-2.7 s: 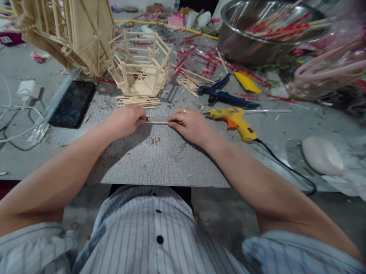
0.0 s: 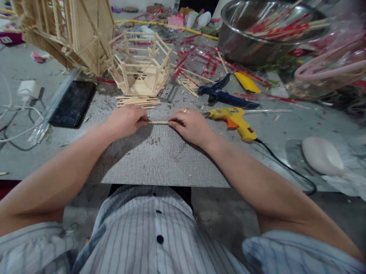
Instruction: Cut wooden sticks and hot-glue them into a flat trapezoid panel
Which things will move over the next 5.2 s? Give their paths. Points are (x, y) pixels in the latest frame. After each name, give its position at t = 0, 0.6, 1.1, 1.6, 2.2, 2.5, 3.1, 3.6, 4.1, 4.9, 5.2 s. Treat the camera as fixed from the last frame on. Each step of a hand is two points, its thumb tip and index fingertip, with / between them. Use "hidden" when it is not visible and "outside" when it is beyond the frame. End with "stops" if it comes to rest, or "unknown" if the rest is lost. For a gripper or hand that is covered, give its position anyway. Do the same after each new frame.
left hand: (144, 122)/(144, 124) (144, 122)/(144, 124) (144, 121)/(144, 124) (143, 121)/(143, 124) (144, 122)/(144, 124) (145, 122)/(145, 124) (146, 123)/(145, 125) (131, 107)/(132, 110) (130, 111)/(130, 114) (131, 107)/(136, 107) (145, 117)/(154, 114)
right hand: (166, 122)/(166, 125) (167, 122)/(166, 125) (166, 122)/(166, 126) (167, 122)/(166, 125) (166, 123)/(165, 126) (166, 124)/(165, 126) (166, 124)/(166, 126) (194, 102)/(190, 100) (195, 102)/(190, 102) (190, 106)/(187, 107) (185, 109)/(182, 109)

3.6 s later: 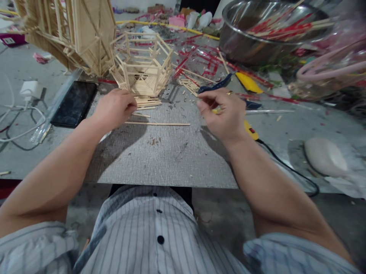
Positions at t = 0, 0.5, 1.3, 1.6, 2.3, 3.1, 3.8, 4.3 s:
short wooden stick: (141, 115) (141, 115) hidden hidden (161, 144) (160, 146) stops
left hand: (132, 107)/(133, 110) (131, 111)/(131, 114) (132, 107)/(137, 107) (146, 117)/(155, 114) (160, 137)/(168, 140) (165, 145)/(160, 149) (157, 146)/(162, 150) (162, 147)/(160, 150)
right hand: (196, 102)/(191, 101) (196, 102)/(192, 103) (191, 106)/(188, 107) (187, 109)/(183, 109) (169, 131)/(163, 129) (165, 136)/(160, 136) stops

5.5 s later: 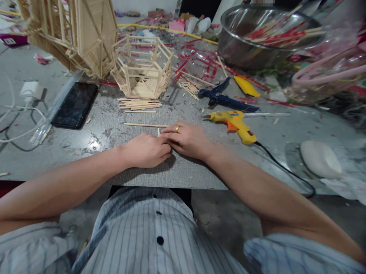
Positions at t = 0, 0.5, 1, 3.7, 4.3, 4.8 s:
yellow hot glue gun: (233, 122) (233, 122) (233, 122) hidden (230, 95) (228, 90)
short wooden stick: (159, 135) (159, 135) (158, 135) (157, 141) (154, 144) (157, 142)
left hand: (168, 154)/(160, 154) (168, 152)/(160, 152) (168, 152)/(159, 153) (151, 143)/(146, 146) (143, 147)/(144, 149) (156, 141)/(157, 141)

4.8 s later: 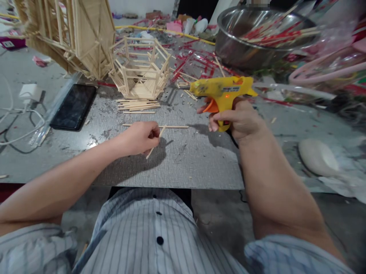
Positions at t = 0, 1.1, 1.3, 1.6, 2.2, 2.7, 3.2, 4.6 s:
yellow hot glue gun: (224, 91) (195, 114) stops
short wooden stick: (156, 142) (151, 149) (151, 149) (150, 148) stops
left hand: (154, 142)/(155, 142) (152, 140)/(147, 148) (153, 139)/(148, 148) (152, 138)/(147, 148) (153, 137)/(149, 146) stops
right hand: (212, 119)/(208, 106) (188, 124)/(191, 128) (186, 126)/(190, 129) (185, 125)/(189, 129) (184, 127)/(191, 131) (185, 128)/(193, 132) stops

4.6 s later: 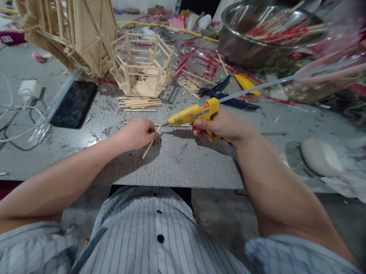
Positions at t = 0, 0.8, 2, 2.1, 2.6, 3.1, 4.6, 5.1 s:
yellow hot glue gun: (198, 111) (199, 111) (208, 105) (213, 102) (218, 100) (217, 100) (239, 112) (238, 111)
right hand: (189, 126)/(197, 129) (191, 123)/(197, 129) (200, 115)/(200, 122) (204, 113)/(202, 119) (208, 109)/(203, 115) (209, 111)/(204, 116) (237, 103)/(236, 121) (236, 102)/(233, 118)

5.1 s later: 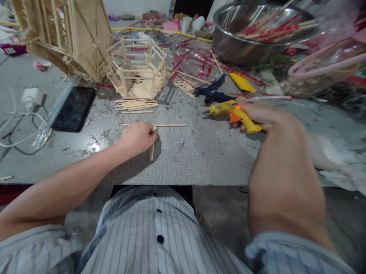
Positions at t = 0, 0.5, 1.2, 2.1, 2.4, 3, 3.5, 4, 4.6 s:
yellow hot glue gun: (233, 110) (232, 107) (232, 100) (227, 96) (221, 99) (221, 98) (220, 97) (218, 98) (216, 99)
short wooden stick: (153, 145) (144, 144) (138, 133) hidden hidden hidden hidden hidden hidden
left hand: (152, 134)/(148, 141) (150, 134)/(144, 141) (140, 122)/(137, 130) (131, 115)/(134, 118) (132, 115)/(135, 117) (132, 114)/(136, 115) stops
right hand: (231, 101)/(229, 116) (232, 96)/(232, 112) (238, 84)/(228, 105) (233, 82)/(227, 104) (220, 93)/(221, 106) (222, 92)/(222, 103) (224, 95)/(220, 104) (218, 93)/(217, 106) (223, 99)/(220, 108)

